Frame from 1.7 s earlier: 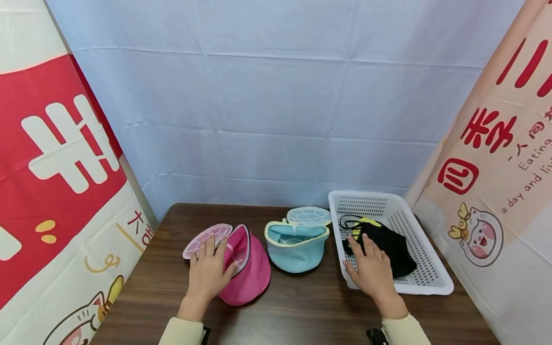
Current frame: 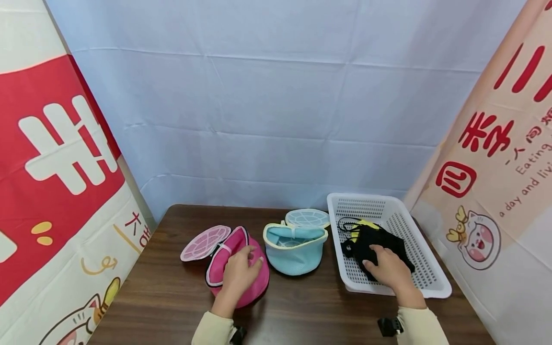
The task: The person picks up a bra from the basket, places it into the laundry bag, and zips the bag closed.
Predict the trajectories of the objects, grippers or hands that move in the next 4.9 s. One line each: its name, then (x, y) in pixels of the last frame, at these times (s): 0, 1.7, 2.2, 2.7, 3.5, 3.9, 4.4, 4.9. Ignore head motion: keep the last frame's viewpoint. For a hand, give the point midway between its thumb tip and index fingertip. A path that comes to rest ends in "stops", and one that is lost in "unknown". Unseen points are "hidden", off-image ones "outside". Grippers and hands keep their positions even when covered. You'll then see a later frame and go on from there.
left hand: (266, 252) (275, 244) (275, 242) (275, 243) stops
right hand: (374, 255) (397, 244) unknown

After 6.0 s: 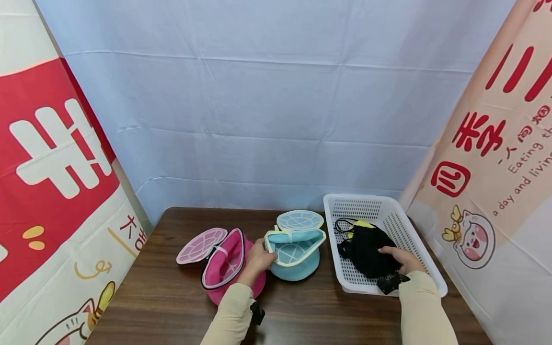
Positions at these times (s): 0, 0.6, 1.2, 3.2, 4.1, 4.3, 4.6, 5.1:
black bra: (373, 251) (373, 251) (373, 251) (375, 246) (375, 239) (375, 237) (373, 235) (368, 228)
right hand: (391, 251) (394, 248) (392, 251) (388, 243) (388, 236) (390, 232) (389, 230) (387, 224)

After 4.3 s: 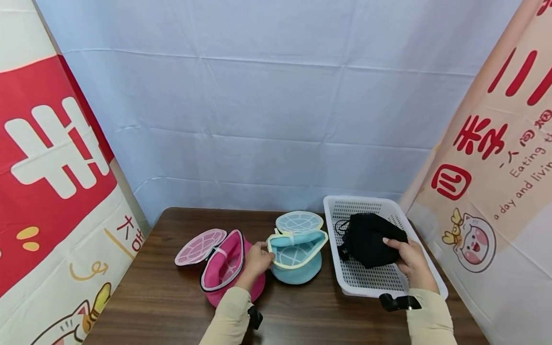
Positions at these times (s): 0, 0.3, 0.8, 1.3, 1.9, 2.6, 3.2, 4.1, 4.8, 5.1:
black bra: (375, 240) (373, 237) (369, 231) (360, 226) (348, 224) (332, 222) (319, 226) (305, 234) (304, 245) (303, 247)
light blue mesh laundry bag: (297, 256) (297, 256) (297, 255) (297, 255) (297, 255) (296, 256) (296, 259) (296, 264) stops
right hand: (390, 235) (390, 233) (388, 227) (379, 222) (362, 221) (347, 221) (336, 227) (323, 236) (323, 248) (321, 251)

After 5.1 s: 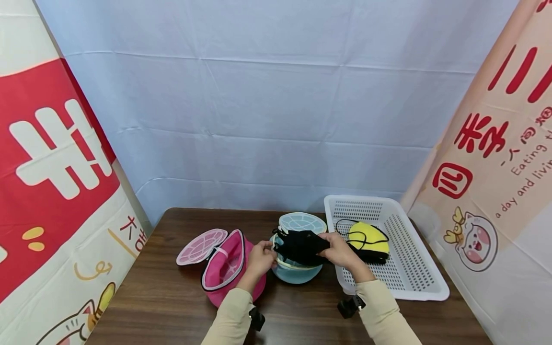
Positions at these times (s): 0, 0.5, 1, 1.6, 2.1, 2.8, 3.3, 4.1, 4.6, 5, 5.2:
black bra: (303, 246) (299, 249) (296, 251) stops
right hand: (322, 250) (317, 250) (309, 255) (307, 257) (306, 258) (302, 261) (302, 260) (297, 253) (296, 261) stops

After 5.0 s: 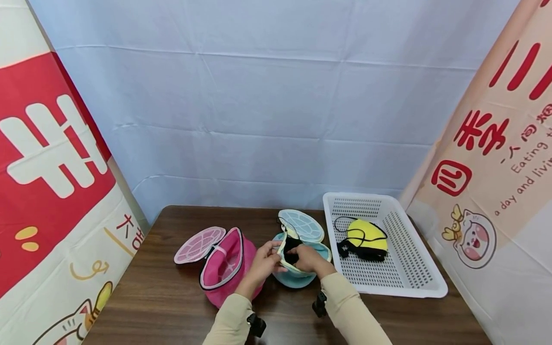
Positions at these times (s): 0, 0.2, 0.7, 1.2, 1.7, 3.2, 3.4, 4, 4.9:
left hand: (288, 250) (288, 248) (284, 247) (281, 247) (276, 249) (273, 248) (273, 249) (272, 247) (275, 236)
right hand: (297, 259) (298, 260) (298, 260) (300, 258) (310, 250) (321, 256) (322, 255) (325, 253) (325, 249)

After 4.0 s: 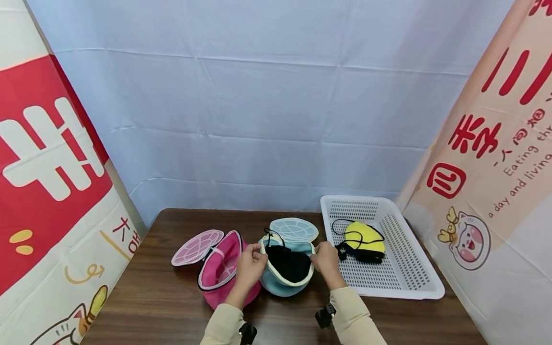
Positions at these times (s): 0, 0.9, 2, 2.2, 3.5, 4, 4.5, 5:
left hand: (270, 250) (273, 239) (273, 232) (277, 234) (280, 237) (279, 229) (280, 229) (297, 252)
right hand: (323, 255) (323, 251) (326, 243) stops

